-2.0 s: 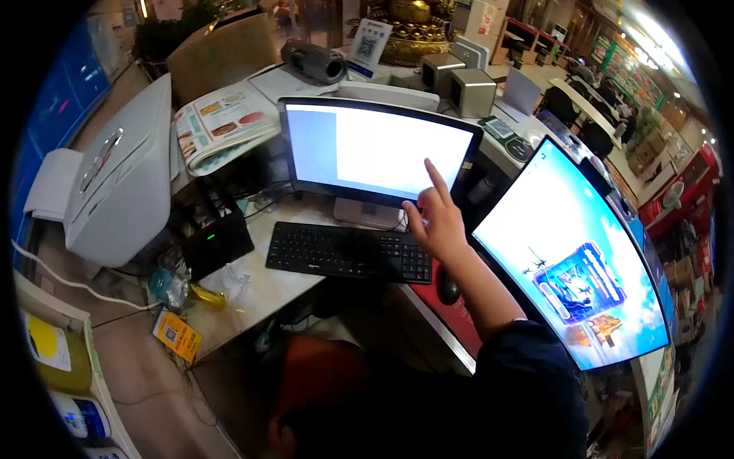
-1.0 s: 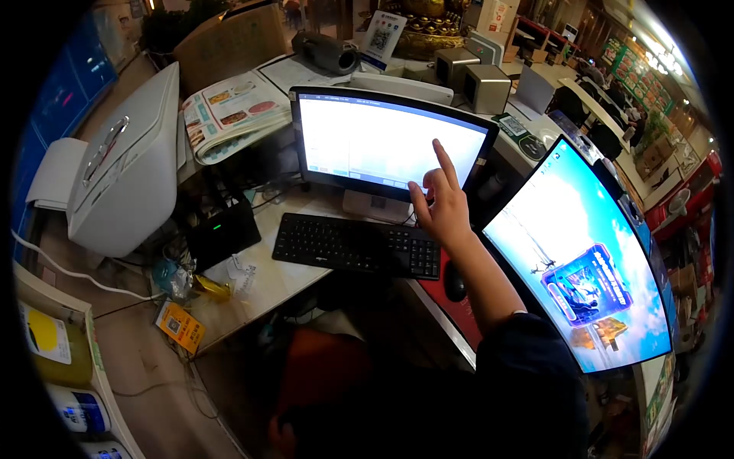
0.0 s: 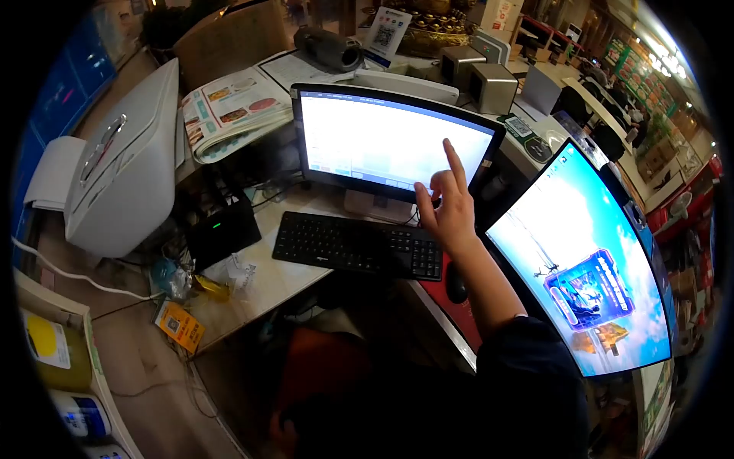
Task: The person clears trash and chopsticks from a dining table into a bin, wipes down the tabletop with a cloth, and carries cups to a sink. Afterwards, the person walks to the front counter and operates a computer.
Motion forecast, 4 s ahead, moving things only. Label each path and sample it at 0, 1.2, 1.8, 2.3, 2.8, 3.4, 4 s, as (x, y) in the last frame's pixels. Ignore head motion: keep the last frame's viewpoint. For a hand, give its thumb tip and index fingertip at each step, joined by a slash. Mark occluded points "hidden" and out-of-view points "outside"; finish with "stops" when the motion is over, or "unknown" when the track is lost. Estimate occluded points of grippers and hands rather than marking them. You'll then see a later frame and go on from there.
dark grey cloth: hidden hidden hidden (310, 419) (316, 415) (316, 412) (318, 406)
left hand: (280, 419)/(276, 410) (288, 420)/(281, 414) (289, 423)/(284, 413) (301, 425)/(298, 418) (309, 420)/(307, 415) (305, 418)/(304, 413) (306, 410)/(305, 407)
right hand: (420, 185)/(438, 187) (362, 178)/(377, 175) (337, 217)/(347, 213) (355, 256)/(363, 250) (389, 208)/(386, 204) (376, 199)/(374, 197) (397, 227)/(404, 228)

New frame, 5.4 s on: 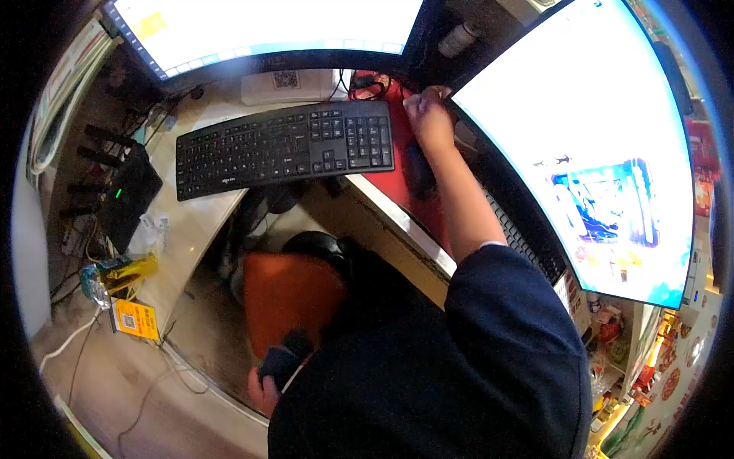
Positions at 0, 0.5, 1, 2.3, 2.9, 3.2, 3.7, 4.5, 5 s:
dark grey cloth: (281, 361) (281, 360) (277, 375) (406, 370) (570, 414) (567, 428) (558, 446) (589, 422) (607, 396)
crumpled white paper scrap: (421, 104) (321, 159) (213, 239) (492, 379) hidden hidden hidden (565, 442) (601, 412)
left hand: (266, 373)/(261, 364) (272, 372)/(268, 362) (276, 387)/(269, 377) (402, 372)/(403, 364) (576, 410)/(575, 411) (569, 427)/(567, 428) (560, 446)/(558, 447) (590, 422)/(588, 422) (609, 394)/(607, 394)
right hand: (414, 102)/(425, 98) (450, 148)/(459, 152) (215, 242)/(196, 222) (486, 379)/(487, 378) (519, 422)/(513, 420) (540, 435)/(537, 432) (542, 455)/(541, 452) (566, 440)/(566, 438) (601, 410)/(602, 410)

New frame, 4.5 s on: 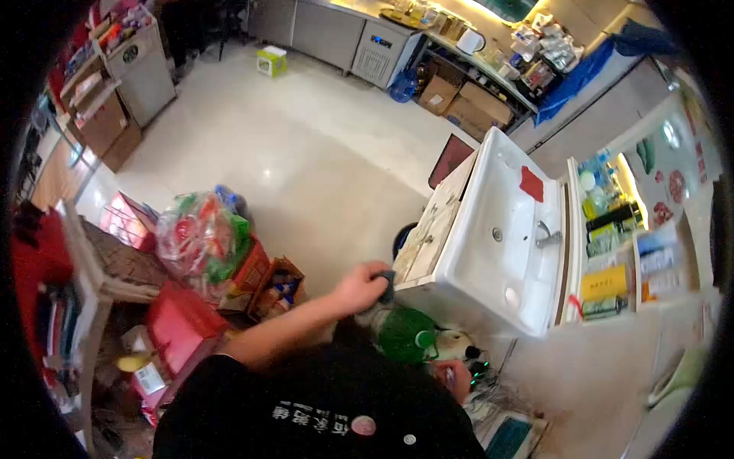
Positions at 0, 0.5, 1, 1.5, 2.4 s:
dark grey cloth: (384, 285) (302, 167) (261, 69) (184, 67) (111, 94)
crumpled white paper scrap: (448, 374) (406, 134) (347, 86) (230, 62) (142, 63)
left hand: (384, 281)/(389, 282) (295, 161)/(300, 163) (254, 67)/(258, 67) (181, 69)/(182, 68) (108, 94)/(108, 96)
right hand: (444, 362)/(438, 361) (392, 138)/(397, 129) (342, 75)/(342, 76) (230, 31)/(233, 39) (144, 56)/(141, 60)

